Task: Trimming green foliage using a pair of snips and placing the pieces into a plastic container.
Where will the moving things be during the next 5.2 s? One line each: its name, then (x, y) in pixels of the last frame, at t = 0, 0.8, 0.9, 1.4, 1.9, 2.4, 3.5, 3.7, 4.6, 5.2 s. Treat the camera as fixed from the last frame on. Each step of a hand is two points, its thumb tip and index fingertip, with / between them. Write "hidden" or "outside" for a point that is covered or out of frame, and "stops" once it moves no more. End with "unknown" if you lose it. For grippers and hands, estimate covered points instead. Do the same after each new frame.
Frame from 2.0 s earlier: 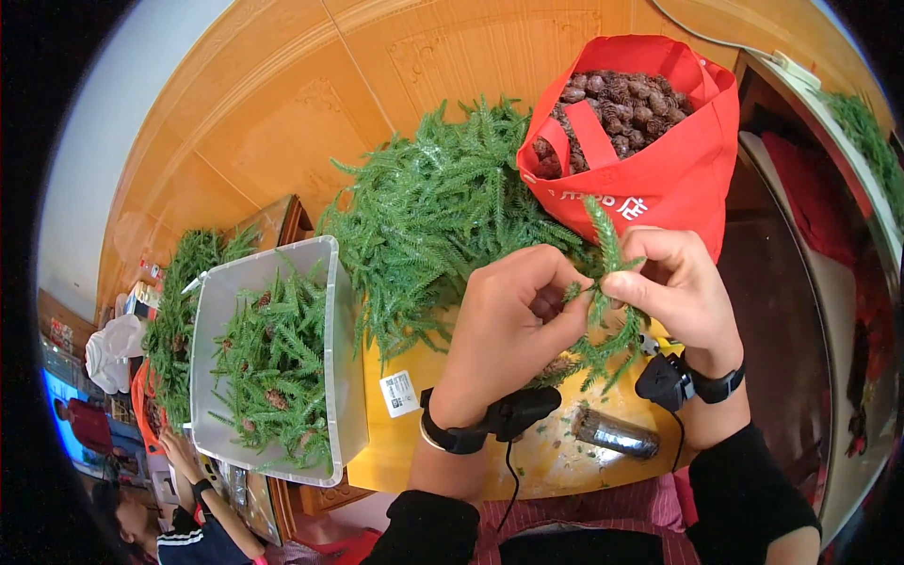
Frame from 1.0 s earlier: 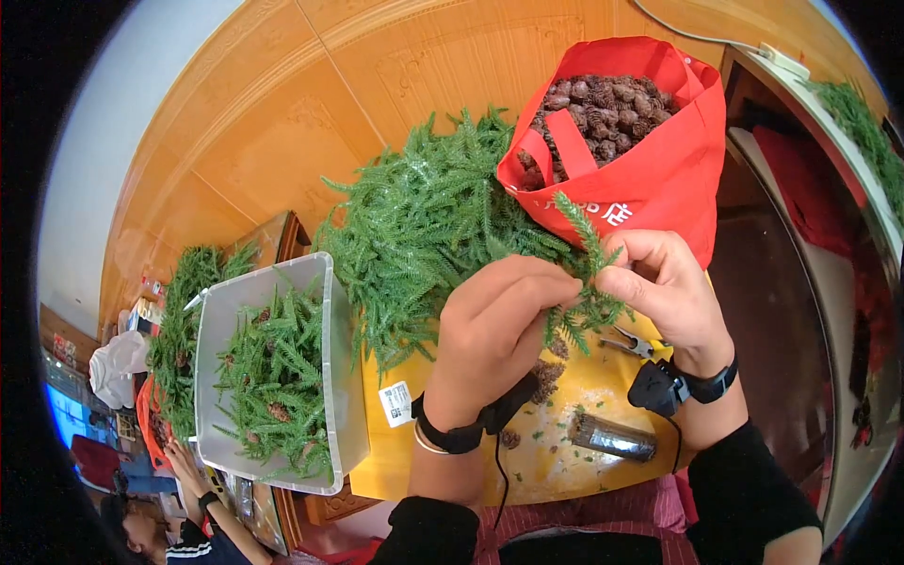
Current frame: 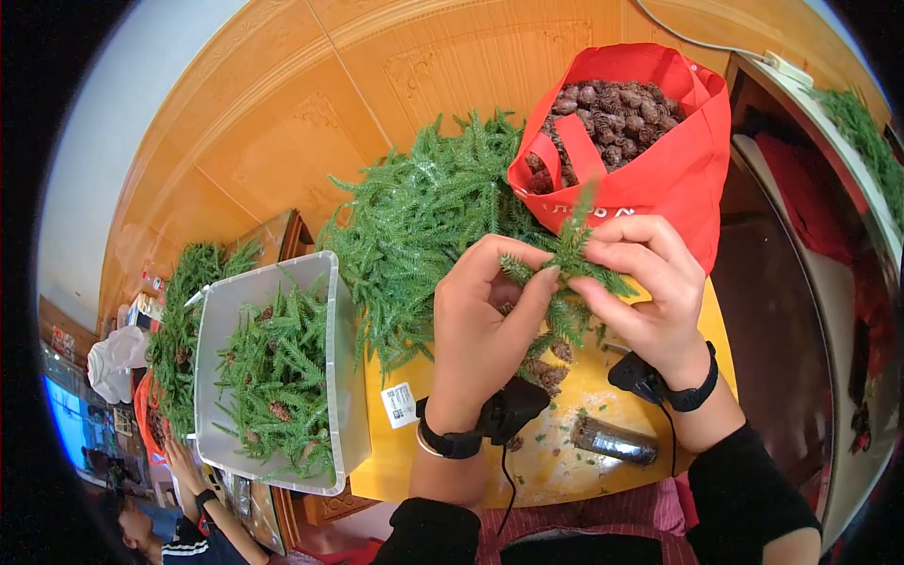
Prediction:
green artificial pine sprig ring: (568, 268) (586, 273) (584, 275) (578, 281) (581, 312) (584, 310) (579, 320) (582, 322) (588, 331) (588, 312)
left hand: (542, 274)/(538, 264) (571, 290)/(565, 281) (571, 293)/(569, 284) (567, 290)/(576, 281) (574, 286)/(567, 281) (583, 290)/(576, 254) (564, 282)/(567, 270) (564, 285)/(567, 269) (581, 304)/(577, 279) (574, 297)/(568, 272)
right hand: (584, 279)/(589, 248) (602, 275)/(612, 257) (604, 278)/(613, 261) (605, 281)/(617, 272) (612, 307)/(615, 287) (612, 296)/(613, 280) (610, 296)/(600, 264) (617, 300)/(599, 273) (608, 299)/(611, 285) (631, 251)/(609, 260)

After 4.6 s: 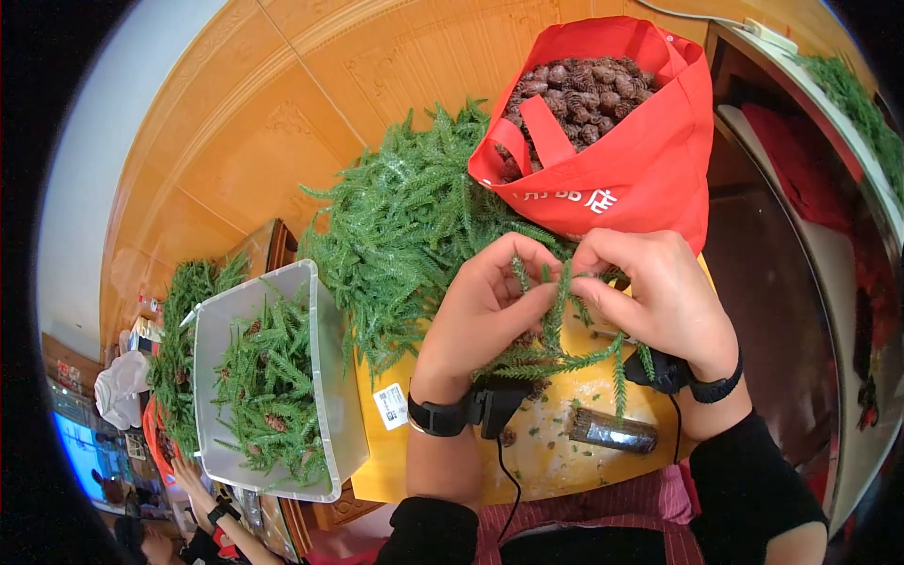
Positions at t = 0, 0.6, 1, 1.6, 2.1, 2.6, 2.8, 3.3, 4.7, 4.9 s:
green artificial pine sprig ring: (568, 322) (566, 302) (524, 286) (509, 263) (512, 258) (524, 266) (536, 305) (602, 438) (603, 486) (592, 496)
left hand: (559, 294)/(553, 268) (551, 288)/(543, 261) (533, 276)/(531, 258) (505, 264)/(516, 259) (510, 257)/(515, 246) (528, 266)/(528, 248) (541, 307)/(538, 300) (558, 457)/(569, 409) (553, 502)/(557, 479) (549, 507)/(558, 480)
right hand: (587, 287)/(590, 272) (606, 235)/(584, 246) (593, 278)/(564, 240) (574, 287)/(575, 279) (574, 282)/(577, 276) (585, 267)/(592, 252) (600, 316)/(608, 297) (638, 463)/(647, 454) (655, 400)/(665, 371) (663, 384)/(668, 357)

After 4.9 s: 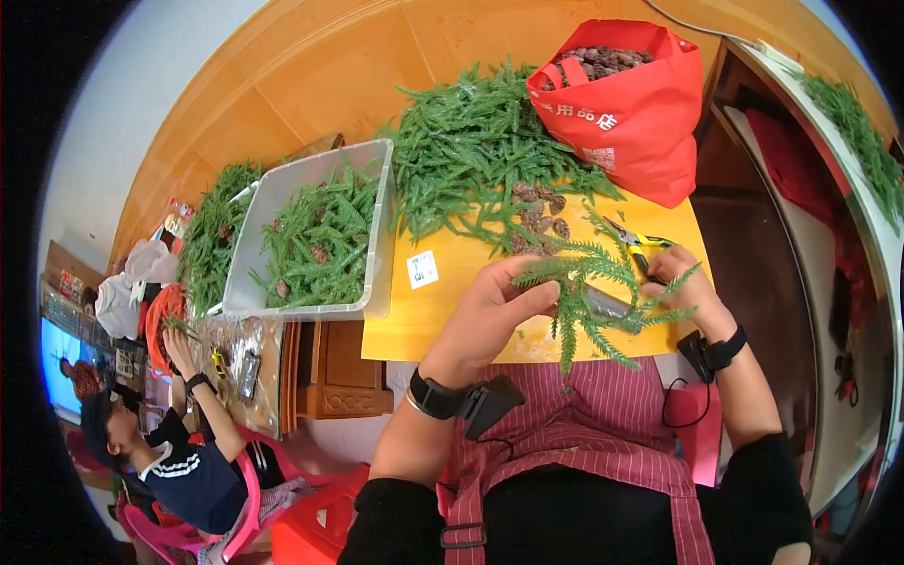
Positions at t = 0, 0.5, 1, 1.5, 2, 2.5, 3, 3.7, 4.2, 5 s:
green artificial pine sprig ring: (590, 287) (584, 310) (592, 292) stops
yellow and black pliers: (636, 243) (643, 247) (666, 314) (645, 340) (674, 316) (651, 324) (648, 324) (643, 325) stops
left hand: (557, 286)/(564, 273) (547, 288)/(564, 272) (555, 269)/(570, 254) (569, 283)/(572, 269) (568, 291)/(570, 274) (563, 294)/(568, 274) stops
right hand: (650, 293)/(655, 268) (662, 271)/(665, 257) (690, 335)/(684, 339) (655, 384)/(668, 369) (683, 355)/(695, 345) (665, 368)/(683, 352) (667, 370)/(677, 348) (663, 377)/(672, 355) (661, 371)/(675, 355) (658, 371)/(668, 355)

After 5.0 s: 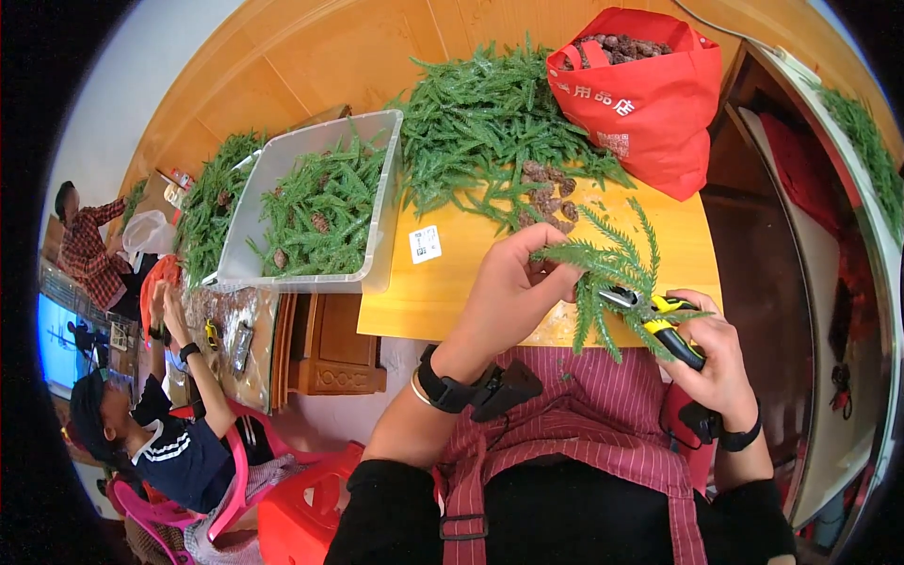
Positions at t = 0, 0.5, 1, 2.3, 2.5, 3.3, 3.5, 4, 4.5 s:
green artificial pine sprig ring: (605, 277) (585, 293) (567, 226) (555, 231) (562, 231) (554, 228) (559, 227) (557, 223) (558, 235)
yellow and black pliers: (648, 312) (646, 311) (697, 286) (630, 307) (632, 302) (649, 309) (647, 315) (643, 313) (634, 312)
left hand: (579, 271)/(576, 258) (557, 270)/(559, 255) (536, 244)/(540, 220) (555, 275)/(552, 243) (545, 270)/(558, 250) (565, 274)/(556, 256) (568, 273)/(562, 256) (563, 270)/(561, 251) (568, 280)/(562, 262)
right hand: (664, 361)/(675, 345) (667, 361)/(680, 338) (705, 340)/(717, 333) (651, 347)/(657, 332) (656, 343)/(663, 327) (669, 353)/(678, 345) (664, 363)/(674, 357) (655, 361)/(672, 359) (645, 361)/(657, 348)

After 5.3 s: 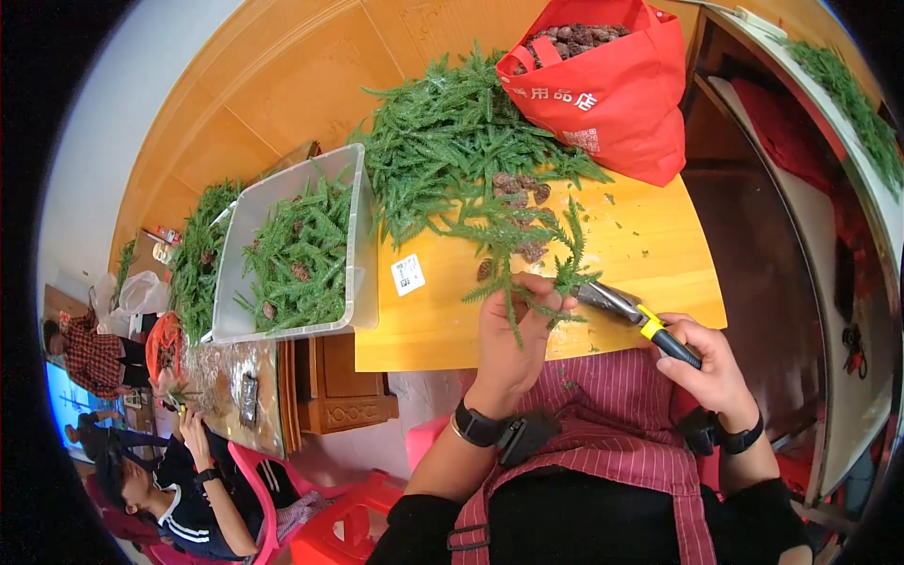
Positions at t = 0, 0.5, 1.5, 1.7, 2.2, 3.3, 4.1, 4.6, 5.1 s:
green artificial pine sprig ring: (530, 254) (536, 256) (554, 274) (559, 277) (555, 279) (568, 262) (598, 282) stops
yellow and black pliers: (643, 319) (629, 322) (635, 327) (639, 327) (635, 328) (660, 307) (670, 310) stops
left hand: (552, 307)/(541, 287) (559, 302)/(550, 281) (575, 311)/(567, 296) (570, 312)/(571, 292) (568, 313)/(560, 286) (556, 307)/(553, 281) (576, 325)/(577, 303) stops
right hand: (662, 364)/(676, 364) (643, 372)/(664, 366) (652, 370)/(659, 371) (651, 371)/(669, 371) (652, 371)/(658, 369) (678, 341)/(694, 328) (689, 329)/(709, 315) (693, 329)/(707, 314) (693, 331)/(714, 319)

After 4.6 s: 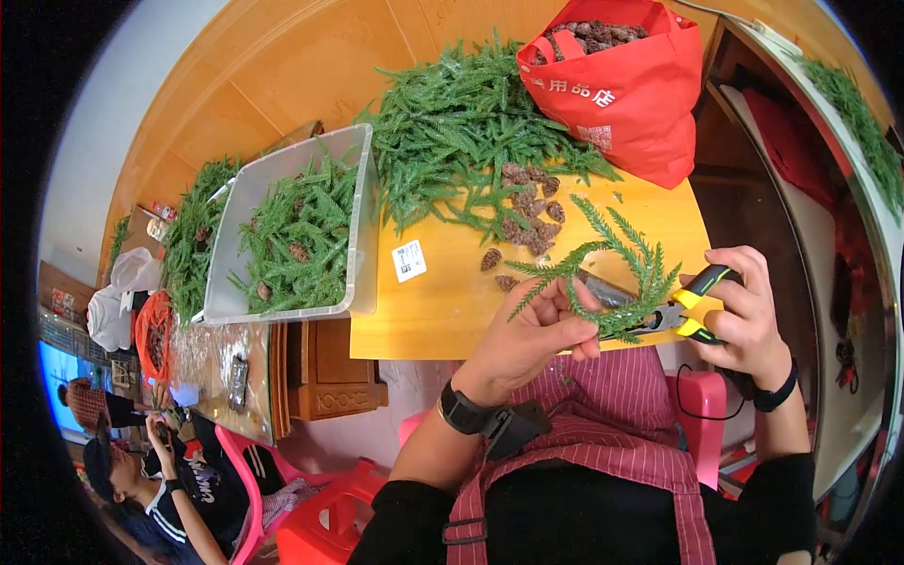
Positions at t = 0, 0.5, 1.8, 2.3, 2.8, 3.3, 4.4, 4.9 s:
green artificial pine sprig ring: (610, 278) (612, 283) (593, 272) (584, 263) (582, 256) (593, 297) (574, 254) (576, 258)
left hand: (587, 322)/(588, 300) (590, 323)/(591, 304) (594, 325)/(586, 300) (597, 317)/(581, 288) (591, 302)/(577, 281) stops

